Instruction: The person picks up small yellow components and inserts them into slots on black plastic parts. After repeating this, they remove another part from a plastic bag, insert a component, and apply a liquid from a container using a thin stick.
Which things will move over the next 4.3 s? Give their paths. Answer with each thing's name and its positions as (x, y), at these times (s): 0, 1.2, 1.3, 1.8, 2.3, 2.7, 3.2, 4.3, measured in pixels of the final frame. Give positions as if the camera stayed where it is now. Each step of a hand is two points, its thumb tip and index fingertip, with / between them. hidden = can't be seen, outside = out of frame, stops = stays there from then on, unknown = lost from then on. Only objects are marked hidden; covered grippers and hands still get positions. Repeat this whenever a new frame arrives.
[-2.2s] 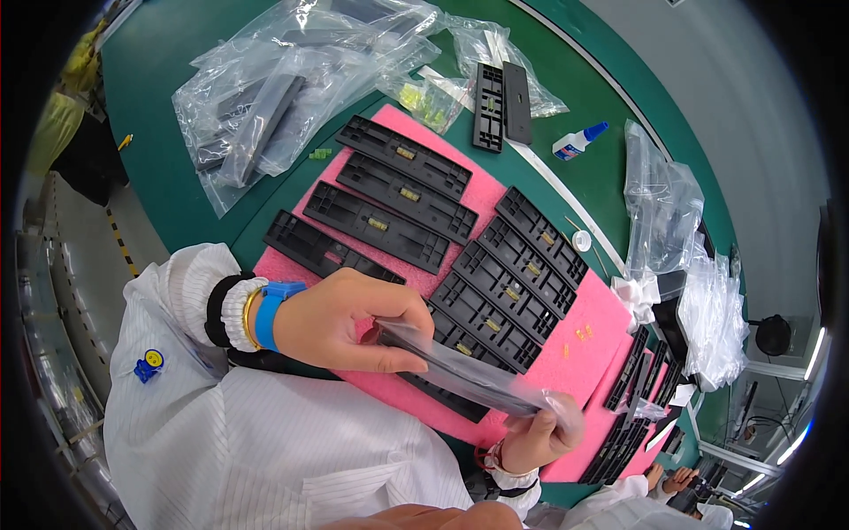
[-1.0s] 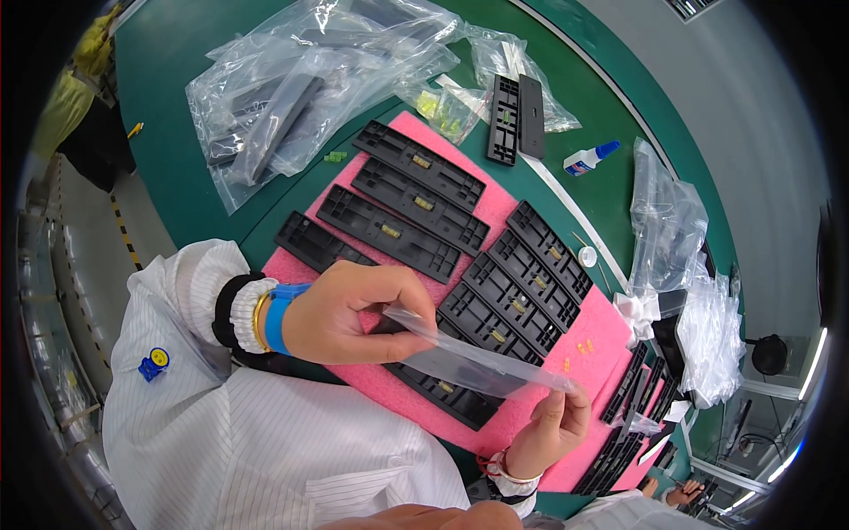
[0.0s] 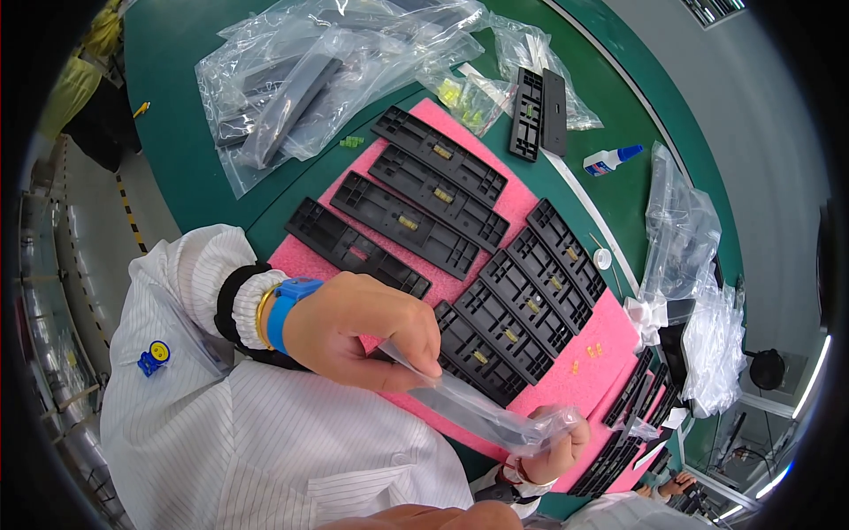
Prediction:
clear plastic sleeve bag: (475, 408) (200, 166) (143, 272) (204, 230) (265, 279) (282, 424) (704, 373) hidden
black slotted plastic part: (471, 405) (498, 357) (459, 367) (358, 344) (315, 318) (324, 464) (326, 299) (423, 422)
left hand: (407, 389)/(438, 374) (72, 123)/(58, 147) (57, 216)/(30, 232) (309, 342)/(330, 307) (295, 325)/(287, 279) (265, 466)/(247, 415) (294, 309)/(326, 278) (383, 416)/(428, 400)
right hand: (563, 424)/(549, 418) (528, 431)/(531, 418) (483, 434)/(495, 425) (398, 392)/(399, 379) (411, 383)/(414, 372) (314, 436)/(313, 400) (718, 369)/(717, 357) (463, 414)/(508, 387)

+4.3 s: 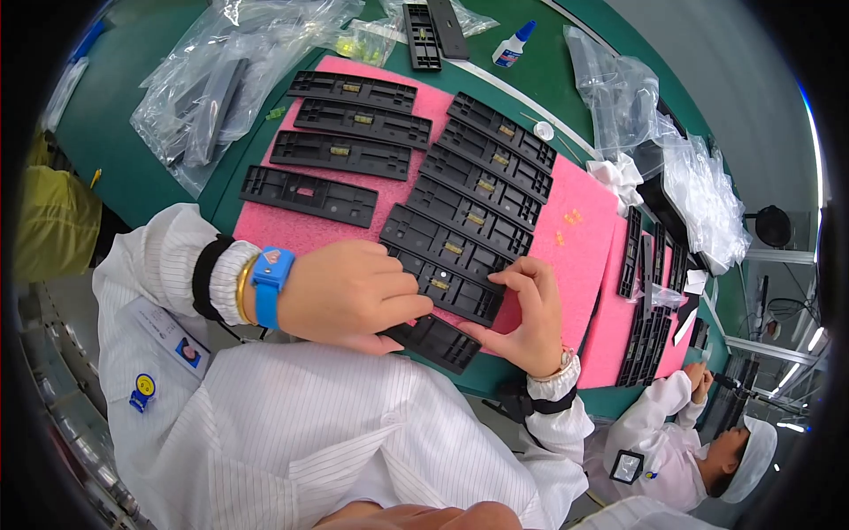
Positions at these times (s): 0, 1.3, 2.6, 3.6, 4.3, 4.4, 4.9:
black slotted plastic part: (424, 337) (426, 323) (445, 333) stops
black plastic part with vial: (503, 130) (503, 130) (357, 93) stops
black plastic part with vial: (496, 159) (496, 159) hidden (504, 157) (359, 121) (358, 121) (361, 129)
left hand: (385, 344)/(419, 309) (389, 342)/(419, 303) (411, 335)/(425, 308) (406, 338)/(421, 307) (416, 326)/(420, 309) stops
right hand: (469, 324)/(500, 278) (562, 200)/(566, 173) (388, 88)/(397, 82) (532, 160)/(534, 153) (406, 107)/(410, 101) (404, 108)/(408, 102) (494, 124)/(496, 117)

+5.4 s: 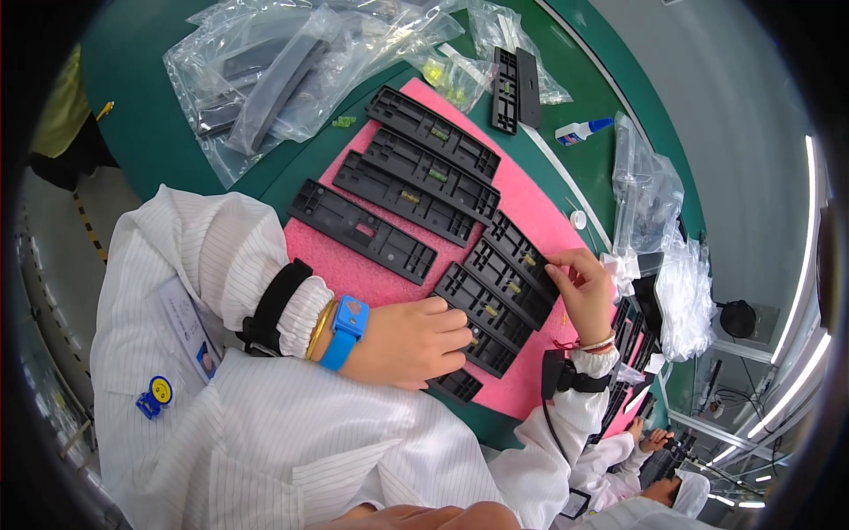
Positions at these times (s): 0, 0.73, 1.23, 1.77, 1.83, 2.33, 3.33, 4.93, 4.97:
black slotted plastic part: (455, 383) (455, 385) (454, 382) (449, 379) (450, 380) (450, 374) (460, 353) (457, 347) (456, 346)
black plastic part with vial: (524, 257) (434, 146) stops
black plastic part with vial: (509, 285) (509, 285) (509, 285) (510, 282) (516, 280) (534, 256) stops
black plastic part with vial: (486, 307) (486, 307) (486, 307) (486, 305) (494, 301) (510, 275) stops
black plastic part with vial: (480, 344) (480, 344) (480, 344) (480, 344) (480, 344) (479, 333) (497, 306) stops
small yellow vial: hidden hidden hidden (583, 300) (583, 300) (583, 300) (583, 300) (577, 356) (575, 356)
left hand: (416, 381)/(441, 361) (426, 375)/(440, 360) (425, 372)/(437, 360) (408, 382)/(442, 359) (408, 382)/(443, 359) (408, 380)/(452, 355) (412, 363)/(472, 329) (415, 352)/(473, 325) (414, 352)/(473, 325)
right hand: (550, 270)/(554, 262) (493, 157)/(498, 155) (531, 236)/(540, 217) (518, 331)/(530, 307) (523, 327)/(535, 305) (501, 348)/(519, 322) (591, 309)/(593, 301) (575, 362)/(582, 335) (573, 362)/(582, 335)

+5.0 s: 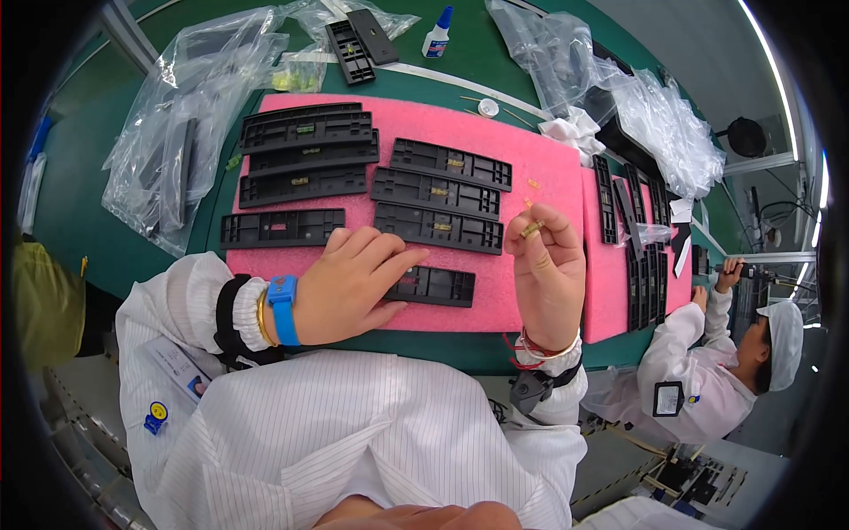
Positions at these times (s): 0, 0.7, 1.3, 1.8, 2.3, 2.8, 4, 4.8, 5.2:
small yellow vial: (531, 229) (502, 225) (491, 225) (497, 220) (569, 185) hidden (544, 220) stops
small yellow vial: (533, 183) (533, 183) (533, 183) (533, 183) (533, 183) (533, 183) (563, 195) (554, 215) (555, 223)
right hand: (535, 238)/(530, 206) (497, 238)/(510, 203) (484, 244)/(496, 209) (500, 232)/(493, 198) (570, 192)/(572, 183) (548, 188)/(548, 178) (566, 205)/(566, 185) (555, 220)/(558, 207) (559, 231)/(559, 215)

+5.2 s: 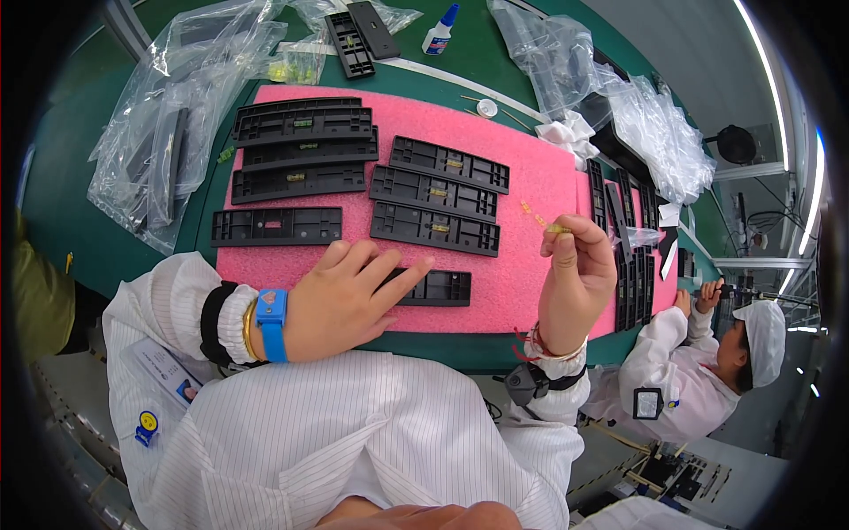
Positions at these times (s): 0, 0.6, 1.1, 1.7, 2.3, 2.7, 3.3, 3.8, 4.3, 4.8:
black slotted plastic part: (424, 288) (425, 293) (420, 294) (418, 294) (417, 295) (416, 300) (405, 304) stops
small yellow vial: (556, 229) (518, 250) (519, 244) (494, 242) (481, 253) (471, 262) (414, 305) stops
left hand: (383, 322)/(428, 263) (377, 328)/(426, 272) (378, 335)/(423, 261) (384, 332)/(407, 273) (384, 325)/(409, 274) (383, 326)/(408, 280) (392, 337)/(418, 272) stops
right hand: (558, 236)/(558, 221) (516, 256)/(522, 249) (507, 254)/(514, 243) (486, 252)/(494, 228) (480, 263)/(491, 247) (472, 271)/(484, 258) (422, 314)/(427, 297) stops

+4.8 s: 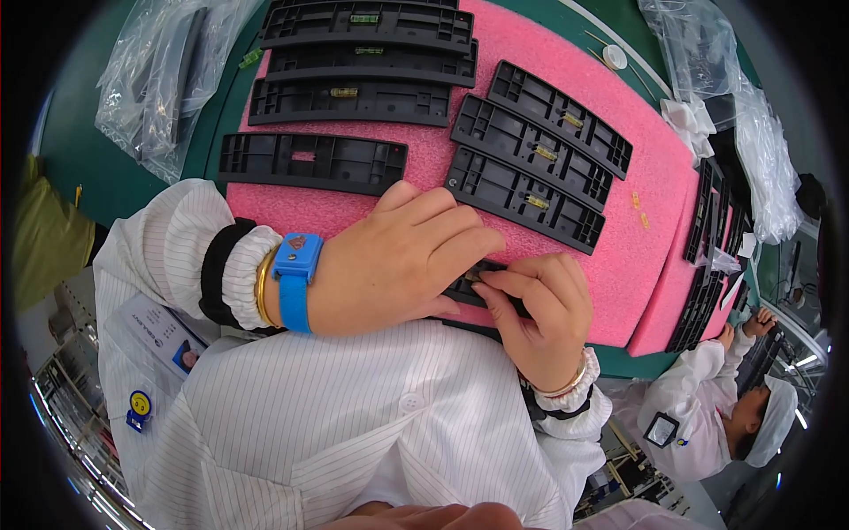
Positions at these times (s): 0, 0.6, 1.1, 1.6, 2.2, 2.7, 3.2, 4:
left hand: (450, 317)/(494, 249) (451, 319)/(487, 252) (447, 291)/(462, 268) (447, 286)/(460, 270) (453, 287)/(465, 269) (450, 289)/(462, 271) stops

